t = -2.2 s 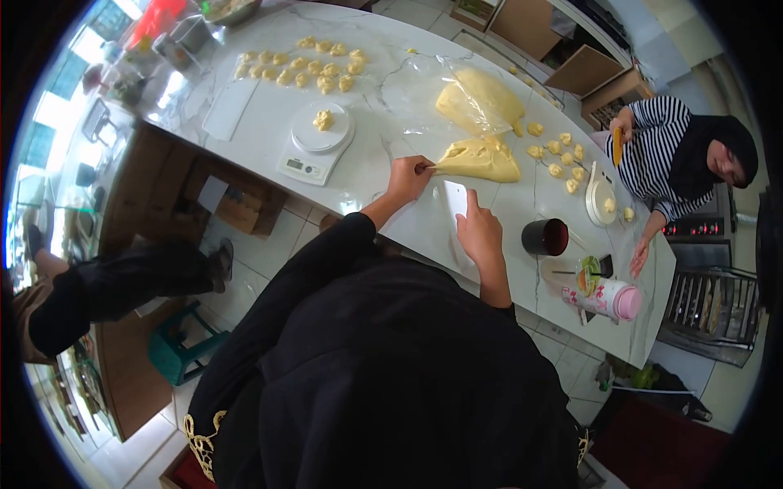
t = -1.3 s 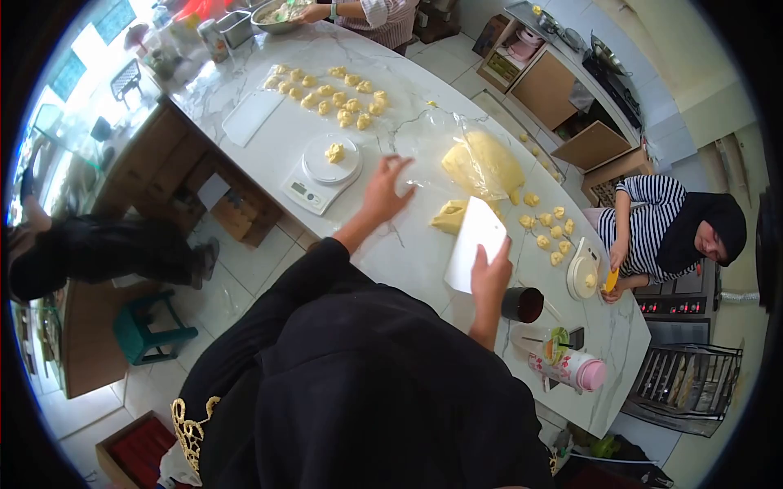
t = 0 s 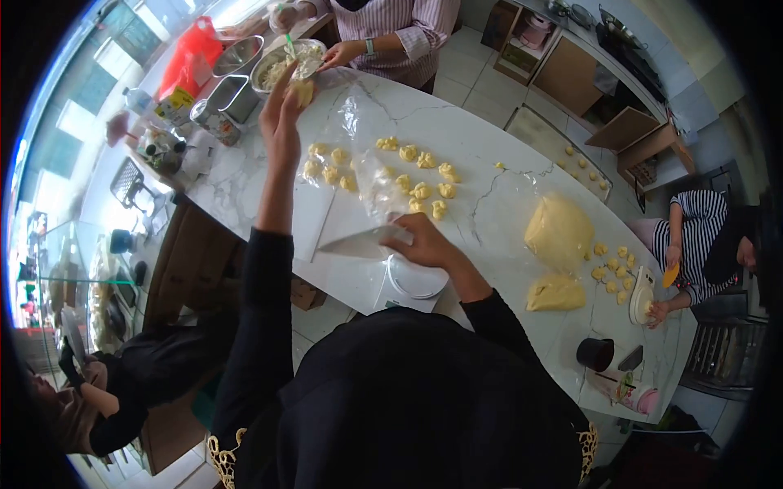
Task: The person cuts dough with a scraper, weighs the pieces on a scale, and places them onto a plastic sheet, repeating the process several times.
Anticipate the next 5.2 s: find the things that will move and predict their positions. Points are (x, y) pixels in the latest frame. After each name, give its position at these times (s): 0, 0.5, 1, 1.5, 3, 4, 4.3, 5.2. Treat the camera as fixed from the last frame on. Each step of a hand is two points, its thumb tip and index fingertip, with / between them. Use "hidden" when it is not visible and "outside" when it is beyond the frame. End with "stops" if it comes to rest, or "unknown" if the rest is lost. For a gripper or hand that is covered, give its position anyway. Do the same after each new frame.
white plastic dough scraper: (365, 241) (351, 257) (371, 238) (480, 170) (540, 330) (574, 336) (563, 327) (547, 318)
clear plastic sheet: (351, 141) (365, 177) (361, 179) (375, 178) stops
small slab of yellow dough: (555, 293) (555, 293) (555, 293) (555, 293) (555, 293) (568, 312) (584, 305) (602, 352)
small yellow dough piece: (302, 90) (346, 121) (368, 137) stops
small yellow dough piece: hidden hidden hidden hidden (501, 290) (426, 267) stops
left hand: (291, 85)/(299, 64) (364, 140)/(370, 128) (371, 129)/(385, 112) (350, 124)/(349, 93) (494, 290)/(488, 265) (533, 298)/(541, 282) (540, 291)/(533, 282) (490, 281)/(487, 280)
right hand: (382, 242)/(383, 229) (372, 256)/(380, 247) (392, 241)/(397, 232) (493, 166)/(500, 163) (548, 320)/(556, 298) (580, 330)/(592, 313) (569, 319)/(581, 303) (553, 310)/(569, 288)

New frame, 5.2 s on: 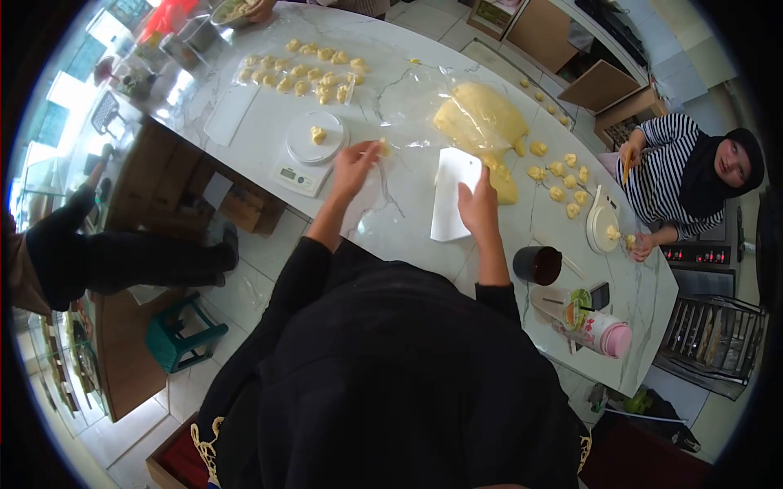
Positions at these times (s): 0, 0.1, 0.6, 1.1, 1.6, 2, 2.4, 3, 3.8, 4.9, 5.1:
white plastic dough scraper: (455, 194) (461, 203) (473, 208) (489, 221) (500, 227) (487, 225) (468, 200) (444, 170) (479, 208) (490, 207) (507, 209)
small slab of yellow dough: (495, 177) (495, 177) (495, 177) (495, 177) (495, 177) (475, 176) (490, 176) (469, 177) stops
left hand: (377, 141)/(380, 146) (335, 129)/(337, 128) (321, 135)/(313, 123) (250, 146)/(242, 139) (436, 188)/(441, 165) (437, 185)/(448, 177) (436, 178)/(439, 170) (433, 181)/(432, 178) (314, 122)/(307, 120) (251, 136)/(251, 131) (259, 131)/(259, 125)
right hand: (462, 184)/(481, 159) (469, 195)/(491, 173) (484, 203)/(501, 188) (498, 214)/(513, 199) (510, 220)/(525, 206) (497, 220)/(512, 203) (471, 190)/(487, 167) (446, 182)/(452, 157) (487, 203)/(502, 190) (501, 203)/(517, 192) (518, 207)/(533, 200)

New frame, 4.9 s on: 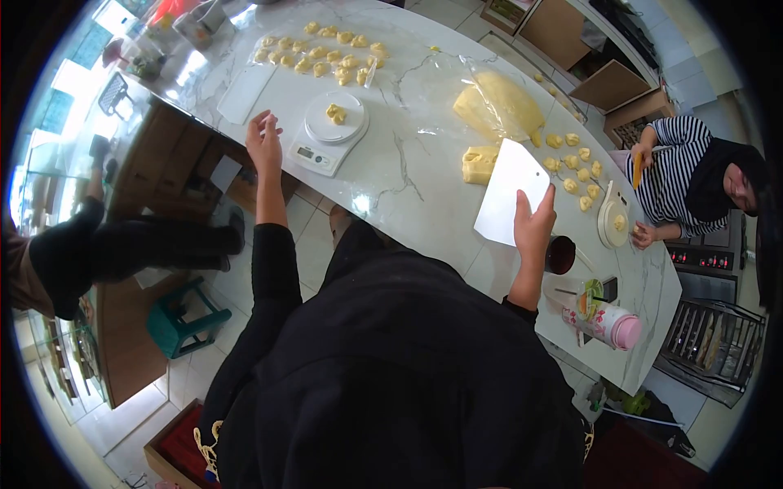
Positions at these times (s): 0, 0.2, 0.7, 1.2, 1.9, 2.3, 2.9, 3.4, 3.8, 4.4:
white plastic dough scraper: (511, 192) (527, 195) (531, 201) (518, 222) (456, 184) (375, 138) (327, 121) (330, 105) (335, 123) (470, 114)
left hand: (270, 113)/(269, 108) (278, 107)/(277, 103) (324, 113)/(322, 103) (301, 107)/(295, 95) (335, 108)/(332, 102) (332, 104)/(327, 99) (326, 107)/(318, 100) (326, 111)/(320, 102) (310, 104)/(305, 97) (426, 180)/(430, 156)
right hand: (523, 189)/(538, 179) (539, 194)/(553, 188) (543, 200)/(561, 195) (531, 220)/(547, 212) (471, 196)/(482, 188) (386, 134)/(398, 125) (330, 113)/(344, 94) (331, 94)/(344, 76) (343, 109)/(356, 90) (492, 116)/(516, 104)

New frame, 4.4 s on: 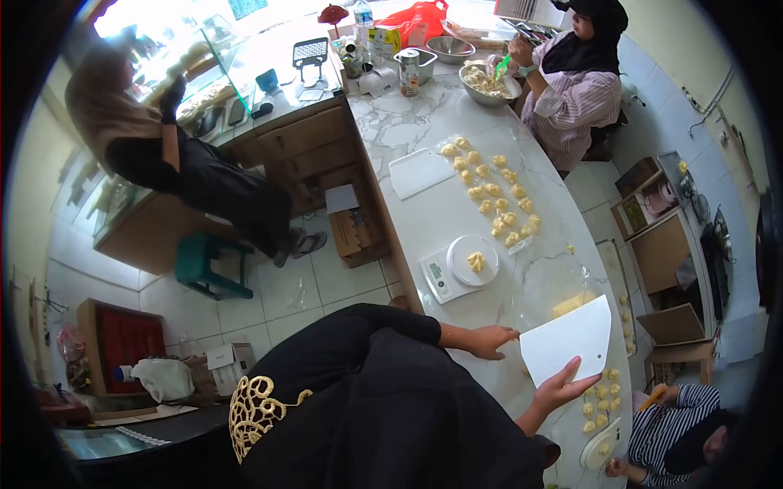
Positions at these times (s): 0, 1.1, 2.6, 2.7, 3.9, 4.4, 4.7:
white plastic dough scraper: (568, 344) (571, 363) (535, 254) (539, 258) (539, 272) (548, 295) (572, 374)
small yellow dough piece: (476, 262) (476, 262) hidden hidden (490, 146) stops
left hand: (501, 355)/(516, 339) (512, 330)/(528, 297) (487, 121)/(481, 118) (486, 125)/(480, 121) (491, 150)/(502, 144) (473, 126)/(475, 105) (527, 205)/(537, 197)
right hand: (579, 357)/(598, 354) (581, 376)/(600, 373) (553, 259)/(552, 260) (554, 264)/(553, 264) (553, 282)/(556, 281) (562, 308)/(566, 306) (577, 388)/(586, 392)

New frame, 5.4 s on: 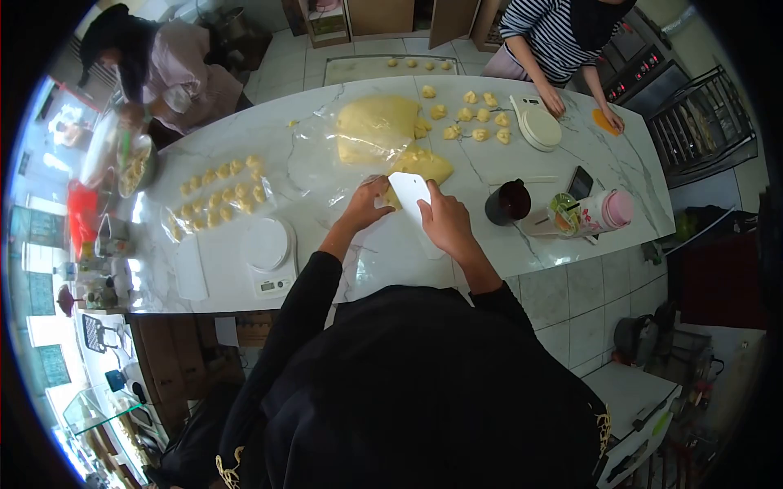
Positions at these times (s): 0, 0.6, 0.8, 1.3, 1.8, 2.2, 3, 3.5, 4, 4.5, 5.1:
white plastic dough scraper: (416, 210) (381, 217) (375, 223) (419, 202) (430, 202) (434, 215) (440, 231) (430, 228) (434, 227) (426, 223) (423, 221)
small slab of yellow dough: (422, 167) (423, 171) (420, 171) (404, 177) (404, 177) (404, 177) (404, 177) (404, 177) (404, 177) (404, 177) (416, 172)
small yellow dough piece: hidden hidden hidden (312, 211) (248, 237) (259, 239) stops
left hand: (393, 206)/(390, 179) (381, 204)/(379, 199) (378, 206)/(376, 200) (312, 210)/(296, 198) (239, 237)/(228, 229) (251, 239)/(246, 231) (230, 256)/(206, 254) (223, 276)/(211, 270) (213, 285)/(202, 282) (232, 252)/(220, 242) (405, 210)/(392, 203)
right hand: (421, 201)/(429, 185) (383, 203)/(387, 185) (374, 199)/(378, 182) (431, 187)/(436, 168) (444, 187)/(449, 173) (448, 202)/(452, 189) (451, 216)/(456, 201) (441, 218)/(445, 201) (449, 218)/(452, 204) (439, 215)/(443, 202) (432, 224)/(444, 205)

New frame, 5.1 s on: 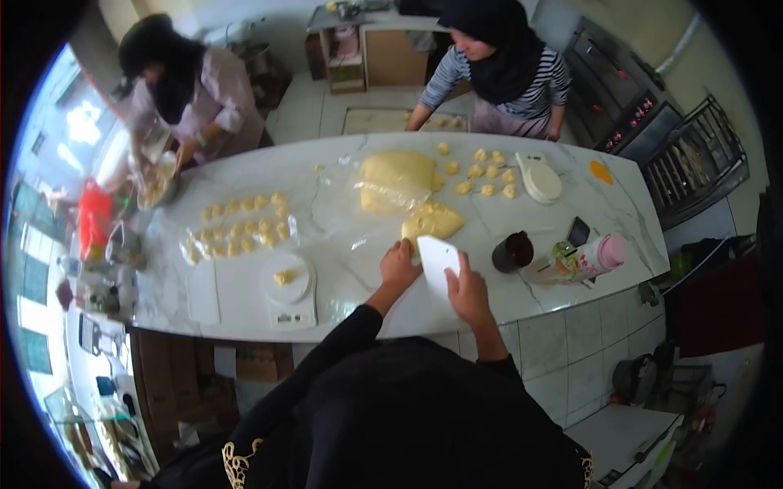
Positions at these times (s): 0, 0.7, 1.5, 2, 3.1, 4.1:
white plastic dough scraper: (439, 267) (408, 245) (424, 255) (423, 251) (432, 249) (326, 244)
left hand: (420, 257)/(409, 250) (401, 254)/(399, 251) (287, 273)/(287, 269) (281, 278)/(279, 276) (228, 347)/(214, 346) (289, 281)/(285, 272)
right hand: (447, 269)/(459, 253) (414, 252)/(418, 235) (425, 248)/(432, 224) (426, 244)/(433, 220) (440, 240)/(443, 222) (335, 230)/(337, 221)

